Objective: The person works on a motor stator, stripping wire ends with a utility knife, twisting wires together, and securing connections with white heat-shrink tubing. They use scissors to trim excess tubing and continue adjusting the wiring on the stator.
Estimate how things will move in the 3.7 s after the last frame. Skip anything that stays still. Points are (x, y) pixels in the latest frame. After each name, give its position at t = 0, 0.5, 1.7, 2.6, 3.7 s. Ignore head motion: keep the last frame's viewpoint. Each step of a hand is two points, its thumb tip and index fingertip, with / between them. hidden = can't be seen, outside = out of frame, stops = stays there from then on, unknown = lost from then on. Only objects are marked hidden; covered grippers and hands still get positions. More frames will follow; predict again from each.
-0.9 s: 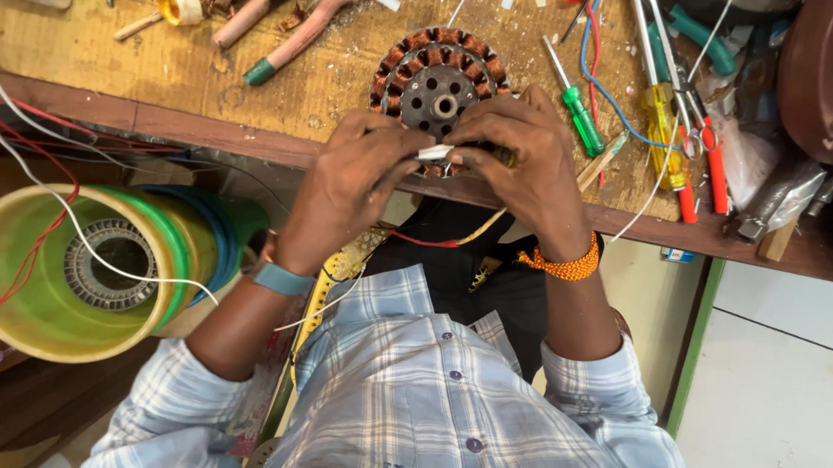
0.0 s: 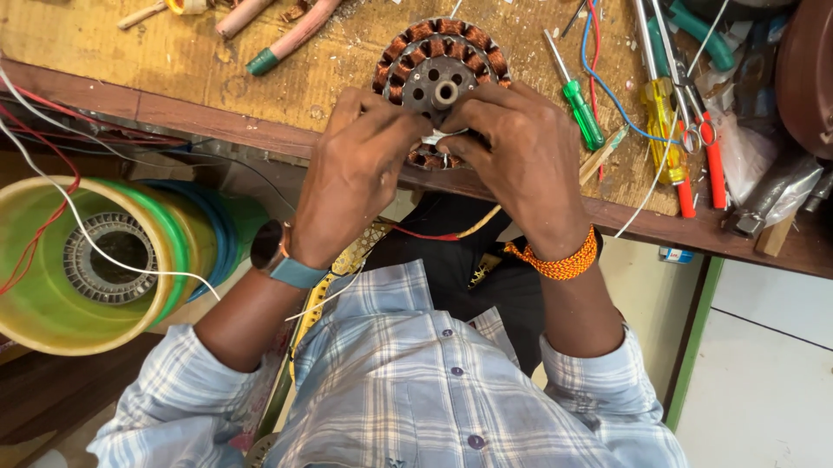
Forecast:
motor stator with copper windings: (440, 91) (441, 95) (439, 91) (488, 95) (457, 88)
left hand: (403, 140)/(422, 121) (416, 147)/(415, 134) (422, 144)/(423, 126) (445, 146)/(445, 142) (437, 144)/(444, 126)
right hand: (444, 144)/(455, 125) (516, 128)/(521, 124) (453, 144)/(459, 129) (508, 198)/(517, 178) (742, 119)/(753, 38)

